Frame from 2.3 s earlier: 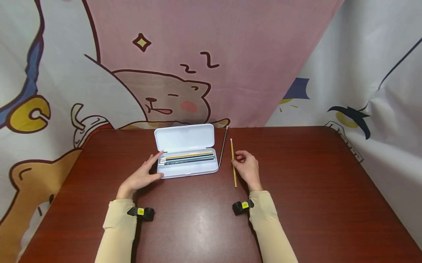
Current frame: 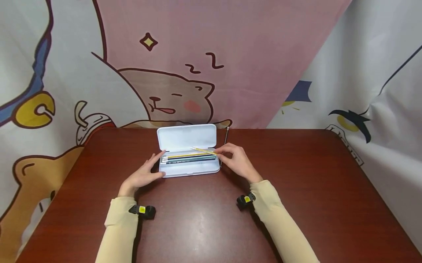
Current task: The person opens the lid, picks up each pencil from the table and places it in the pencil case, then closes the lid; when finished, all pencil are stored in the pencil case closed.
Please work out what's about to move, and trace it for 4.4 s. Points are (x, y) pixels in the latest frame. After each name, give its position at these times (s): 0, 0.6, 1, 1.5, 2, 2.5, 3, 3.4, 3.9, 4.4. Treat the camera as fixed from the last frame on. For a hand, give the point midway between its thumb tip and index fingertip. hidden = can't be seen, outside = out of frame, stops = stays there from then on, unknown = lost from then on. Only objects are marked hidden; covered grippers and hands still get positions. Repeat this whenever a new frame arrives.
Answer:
yellow pencil: (214, 153) (200, 155) (191, 154) stops
right hand: (220, 154) (209, 157) (202, 154) (192, 155) (193, 154) (211, 149) (225, 145) (227, 147) (228, 148) (234, 150)

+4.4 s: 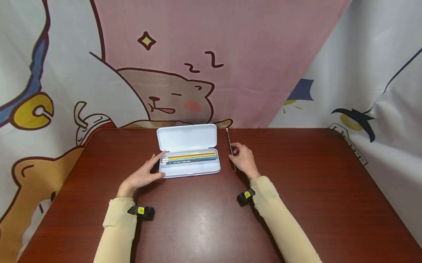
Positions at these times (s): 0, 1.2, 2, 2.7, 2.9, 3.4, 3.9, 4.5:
dark patterned pencil: (231, 150) (245, 152) (238, 158) (214, 156) (202, 156) (191, 153) stops
right hand: (235, 150) (254, 155) (244, 159) (221, 158) (215, 157) (206, 154) (200, 153) (208, 146)

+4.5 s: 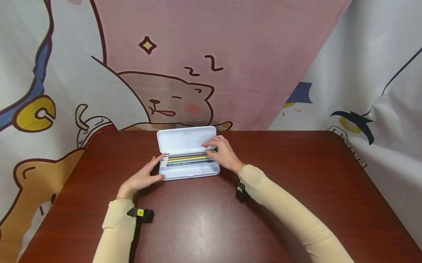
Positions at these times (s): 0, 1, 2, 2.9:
white hinged pencil case: (189, 153) (188, 154) (190, 164) hidden
right hand: (208, 148) (215, 135) (222, 158) unknown

